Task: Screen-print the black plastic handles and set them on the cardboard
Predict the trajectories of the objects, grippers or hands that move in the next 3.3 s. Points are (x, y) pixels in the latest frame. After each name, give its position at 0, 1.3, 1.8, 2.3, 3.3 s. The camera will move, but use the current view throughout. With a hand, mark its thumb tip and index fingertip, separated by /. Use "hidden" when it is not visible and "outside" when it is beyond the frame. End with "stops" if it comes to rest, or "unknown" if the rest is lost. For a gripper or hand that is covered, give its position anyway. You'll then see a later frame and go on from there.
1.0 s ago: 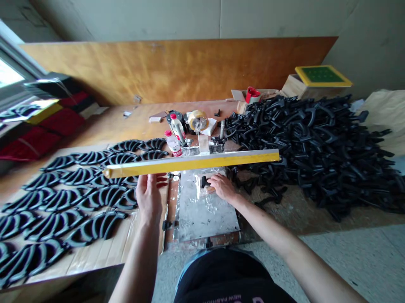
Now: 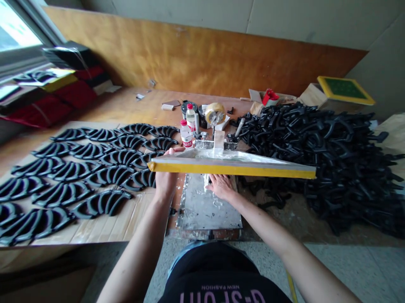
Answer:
yellow-edged screen printing frame: (227, 162) hidden (217, 197) (216, 198) (218, 195)
small ink-stained squeegee: (219, 140) (219, 140) (219, 140) (223, 163) (219, 144)

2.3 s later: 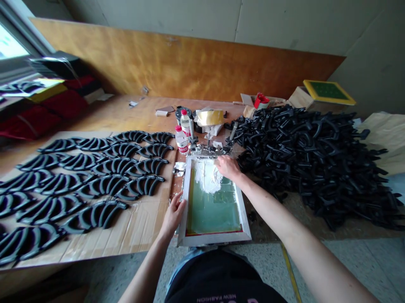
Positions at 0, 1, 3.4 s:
yellow-edged screen printing frame: (214, 202) (218, 198) (234, 155)
small ink-stained squeegee: (220, 167) (216, 146) (216, 146)
left hand: (186, 200)/(184, 193) (174, 187)/(180, 185) unknown
right hand: (217, 166)/(216, 164) (225, 150)/(223, 140) (217, 185)/(212, 182)

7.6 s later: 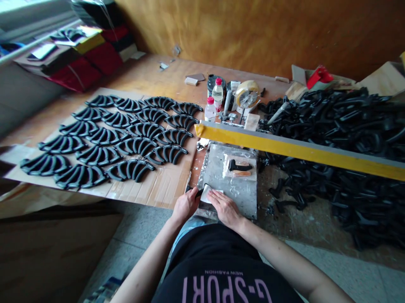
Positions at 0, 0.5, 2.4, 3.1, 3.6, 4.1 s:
yellow-edged screen printing frame: (297, 149) (297, 149) (297, 149) (294, 147) (251, 192) (242, 189)
small ink-stained squeegee: (252, 123) (252, 123) (252, 123) (252, 123) (252, 123) (247, 154)
black plastic handle: (199, 193) (203, 192) (184, 177) hidden hidden hidden
white wiping cloth: (208, 194) (218, 199) hidden (310, 144) (310, 144) hidden
left hand: (198, 197)/(198, 195) (200, 197)/(199, 193) (187, 183)/(181, 186) (215, 139)/(215, 136) (211, 178)/(206, 166) (211, 179)/(207, 170)
right hand: (214, 202)/(205, 194) (220, 193)/(216, 191) (276, 173)/(275, 174) (294, 184)/(289, 185) (263, 146)/(266, 131) (249, 153)/(248, 151)

